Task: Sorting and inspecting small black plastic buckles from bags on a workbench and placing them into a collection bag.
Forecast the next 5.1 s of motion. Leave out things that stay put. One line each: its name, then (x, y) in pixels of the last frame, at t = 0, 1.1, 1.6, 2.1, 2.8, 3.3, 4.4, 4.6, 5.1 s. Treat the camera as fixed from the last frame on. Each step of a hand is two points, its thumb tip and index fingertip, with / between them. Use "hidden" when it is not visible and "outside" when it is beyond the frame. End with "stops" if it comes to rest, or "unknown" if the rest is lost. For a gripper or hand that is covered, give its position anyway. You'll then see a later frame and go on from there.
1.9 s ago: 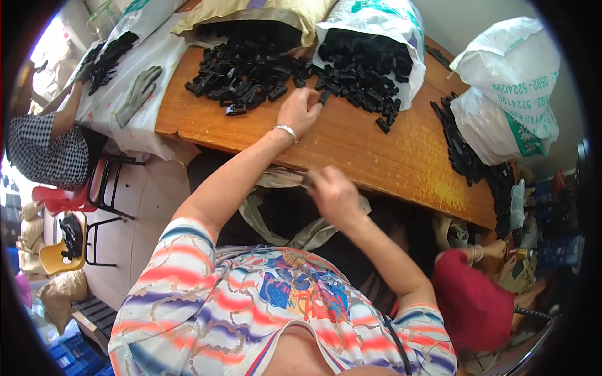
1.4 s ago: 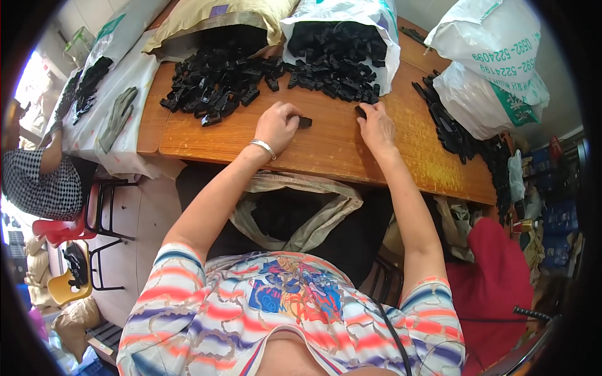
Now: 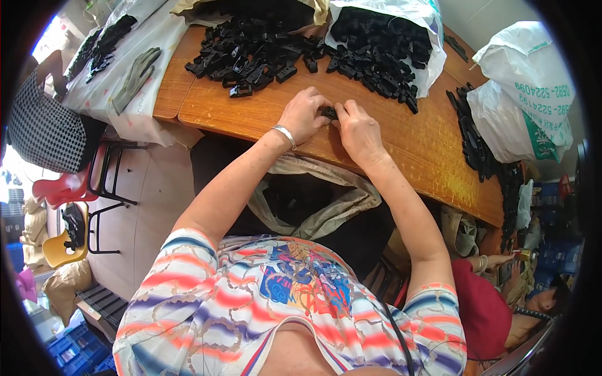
black buckle frame: (286, 73) (296, 81) (330, 111) (330, 111) (324, 110) (306, 187) hidden hidden hidden
black buckle insert: hidden hidden (364, 87) (353, 107) (330, 115) (310, 188) hidden hidden hidden
black buckle insert: hidden hidden hidden hidden hidden hidden (356, 86) (358, 105) (349, 120)
left hand: (325, 118)/(327, 106) (286, 79)/(291, 76) (324, 115)/(324, 104) (320, 113)/(322, 99) (321, 113)/(322, 103) (308, 73)/(316, 67) (323, 83)/(331, 75) (307, 85)/(313, 77) (313, 92)/(321, 76)
right hand: (338, 121)/(336, 108) (326, 163)/(327, 156) (360, 93)/(369, 82) (361, 107)/(352, 96) (335, 122)/(331, 105) (312, 197)/(310, 181) (354, 94)/(363, 86) (354, 115)/(363, 107) (348, 129)/(354, 122)

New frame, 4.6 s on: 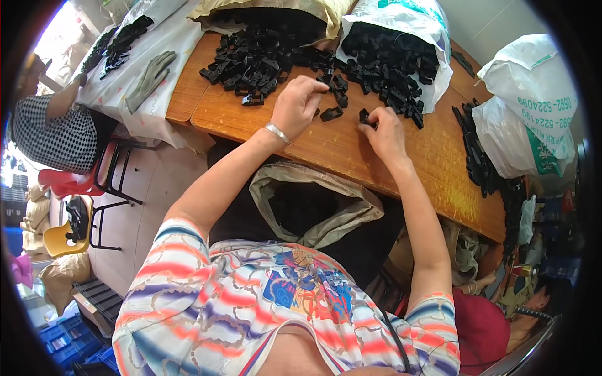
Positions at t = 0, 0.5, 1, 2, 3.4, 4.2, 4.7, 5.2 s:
black buckle frame: (331, 114) (331, 114) (361, 133) (353, 142) hidden hidden hidden hidden
black buckle insert: (366, 118) (357, 132) hidden hidden hidden hidden hidden hidden
black buckle insert: hidden hidden (390, 105) (363, 143) hidden hidden hidden hidden
black buckle frame: hidden hidden hidden hidden (358, 123) (351, 133) (345, 131) hidden
black buckle insert: hidden hidden hidden hidden (406, 118) (370, 138) (350, 135) hidden
left hand: (318, 96)/(324, 88) (323, 103)/(331, 88) (351, 133)/(352, 123) (345, 146)/(348, 135) (352, 135)/(355, 131) (345, 136)/(351, 125) (344, 138)/(348, 118) (317, 100)/(315, 93)
right hand: (362, 127)/(371, 120) (355, 141)/(361, 134) (386, 107)/(392, 100) (363, 147)/(362, 136) (405, 122)/(407, 120) (368, 143)/(370, 132) (357, 143)/(356, 131) (313, 204)/(315, 189)

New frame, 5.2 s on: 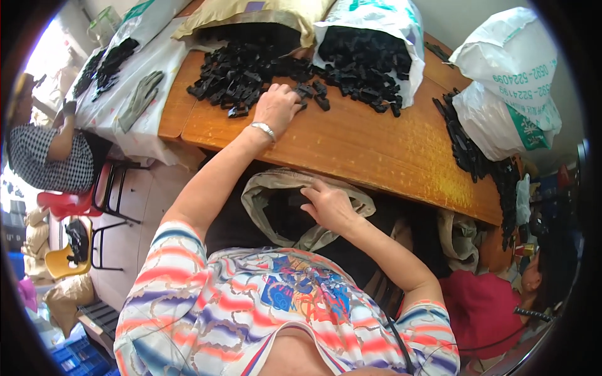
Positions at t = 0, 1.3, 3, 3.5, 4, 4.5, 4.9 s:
black buckle frame: (299, 104) (322, 129) hidden hidden hidden hidden hidden
black buckle frame: hidden (289, 101) (317, 121) (326, 127) stops
black buckle insert: hidden hidden hidden (374, 112) (360, 126) (334, 124) (331, 125)
left hand: (299, 106)/(297, 100) (317, 134)/(318, 122) (312, 124)/(314, 112) (321, 132)/(324, 119) stops
right hand: (304, 206)/(305, 192) (353, 133)/(352, 128) (341, 151)/(341, 144) (370, 115)/(379, 112) (366, 121)/(364, 117) (336, 128)/(333, 116) (331, 131)/(327, 120)

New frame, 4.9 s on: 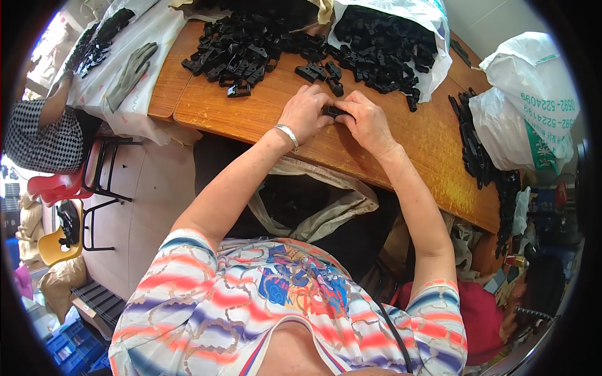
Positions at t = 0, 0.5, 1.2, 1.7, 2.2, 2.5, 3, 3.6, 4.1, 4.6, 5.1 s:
black buckle frame: (330, 111) (335, 127) hidden hidden hidden hidden hidden hidden hidden hidden hidden
black buckle insert: (340, 112) (341, 131) hidden hidden hidden hidden hidden hidden hidden hidden hidden
black buckle frame: (306, 73) (306, 73) (331, 104) (339, 122) (333, 118) (333, 119) (333, 125) hidden hidden hidden hidden
black buckle insert: hidden hidden hidden (368, 96) (346, 113) (343, 119) (336, 127) hidden hidden hidden hidden
black buckle frame: (335, 87) (335, 87) (335, 87) (335, 87) (335, 87) (335, 87) (335, 87) (339, 92) (344, 112) (337, 113) (335, 112)
black buckle insert: hidden hidden hidden hidden hidden hidden hidden hidden (378, 94) (374, 111) (350, 109)
left hand: (329, 118)/(329, 105) (315, 103)/(324, 92) (327, 106)/(321, 99) (325, 118)/(336, 109) (325, 121)/(326, 110) (325, 122)/(326, 110) (322, 120)/(326, 111) (330, 93)/(334, 84) (332, 115)/(338, 109) (326, 114)/(332, 97) (327, 117)/(329, 104)
right hand: (339, 119)/(335, 106) (340, 140)/(340, 121) (380, 91)/(382, 84) (364, 104)/(374, 97) (342, 124)/(345, 112) (340, 125)/(339, 112) (340, 136)/(339, 119) (365, 127)/(365, 123) (373, 95)/(379, 91) (381, 108)/(382, 103) (350, 113)/(353, 102)

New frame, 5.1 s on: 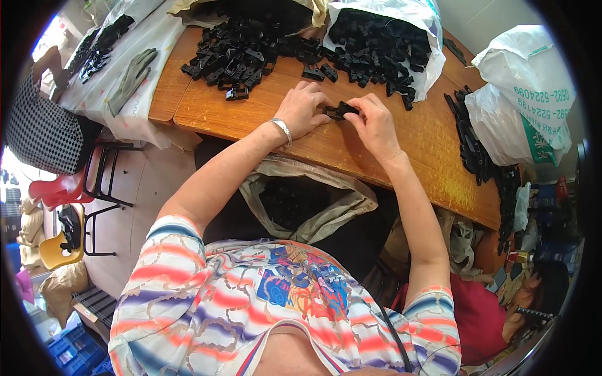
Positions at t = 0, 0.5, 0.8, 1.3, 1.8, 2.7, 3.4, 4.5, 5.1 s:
black buckle frame: (333, 113) (329, 112) (329, 145) hidden hidden hidden hidden hidden hidden
black buckle insert: (348, 110) (335, 116) (336, 148) hidden hidden hidden hidden hidden hidden
black buckle frame: (313, 73) (313, 73) (322, 86) (336, 107) (338, 109) (336, 109) (295, 201) hidden hidden
black buckle insert: hidden hidden hidden hidden (377, 103) (347, 111) (300, 201) hidden hidden
black buckle frame: (329, 72) (329, 72) (329, 72) (329, 72) (329, 72) (329, 72) (331, 75) (340, 113) (335, 110)
black buckle insert: hidden hidden hidden hidden hidden hidden hidden (372, 116) (346, 114)
left hand: (326, 118)/(327, 105) (326, 117)/(326, 105) (318, 95)/(322, 82) (328, 100)/(327, 97) (327, 111)/(331, 98) (328, 111)/(328, 100) (323, 70)/(331, 66) (331, 116)/(331, 104) (329, 116)/(330, 105)
right hand: (348, 114)/(351, 103) (340, 121)/(336, 107) (337, 156)/(336, 141) (382, 111)/(384, 106) (379, 100)/(380, 96) (346, 116)/(344, 105) (309, 201)/(306, 186) (368, 118)/(372, 109) (342, 116)/(342, 104)

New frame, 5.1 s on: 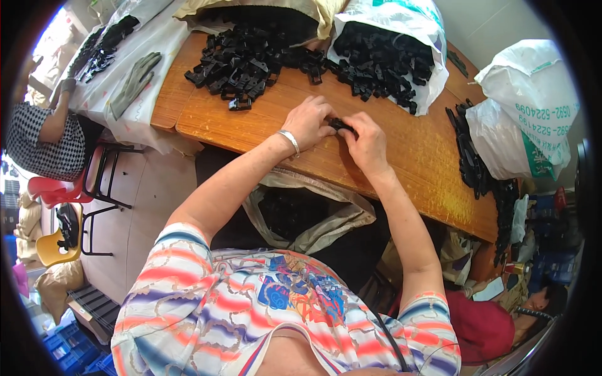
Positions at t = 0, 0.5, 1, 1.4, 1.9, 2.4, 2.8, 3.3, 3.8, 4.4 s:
black buckle frame: (336, 124) (316, 184) hidden hidden hidden hidden hidden hidden hidden hidden
black buckle insert: (346, 128) (323, 186) hidden hidden hidden hidden hidden hidden hidden hidden
black buckle frame: hidden (317, 80) (329, 99) (328, 116) (331, 115) (325, 113) (329, 134) hidden hidden hidden
black buckle insert: hidden hidden (357, 92) (358, 95) (356, 113) (335, 115) (337, 137) hidden hidden hidden
black buckle frame: hidden hidden hidden hidden hidden hidden hidden hidden (329, 107) (327, 121)
black buckle insert: hidden hidden hidden hidden hidden (380, 114) (380, 114) (380, 114) (377, 115) (374, 143)
left hand: (329, 129)/(331, 118) (317, 88)/(317, 76) (324, 103)/(325, 93) (323, 120)/(327, 103) (322, 117)/(320, 107) (322, 119)/(319, 108) (309, 111)/(318, 105) (322, 74)/(322, 59) (322, 103)/(330, 94) (316, 125)/(318, 113)
right hand: (343, 129)/(343, 118) (321, 193)/(322, 178) (363, 97)/(356, 91) (358, 95)/(361, 92) (353, 119)/(357, 108) (334, 120)/(335, 112) (335, 142)/(335, 130) (349, 160)/(350, 155) (369, 113)/(379, 111) (377, 148)/(378, 137)

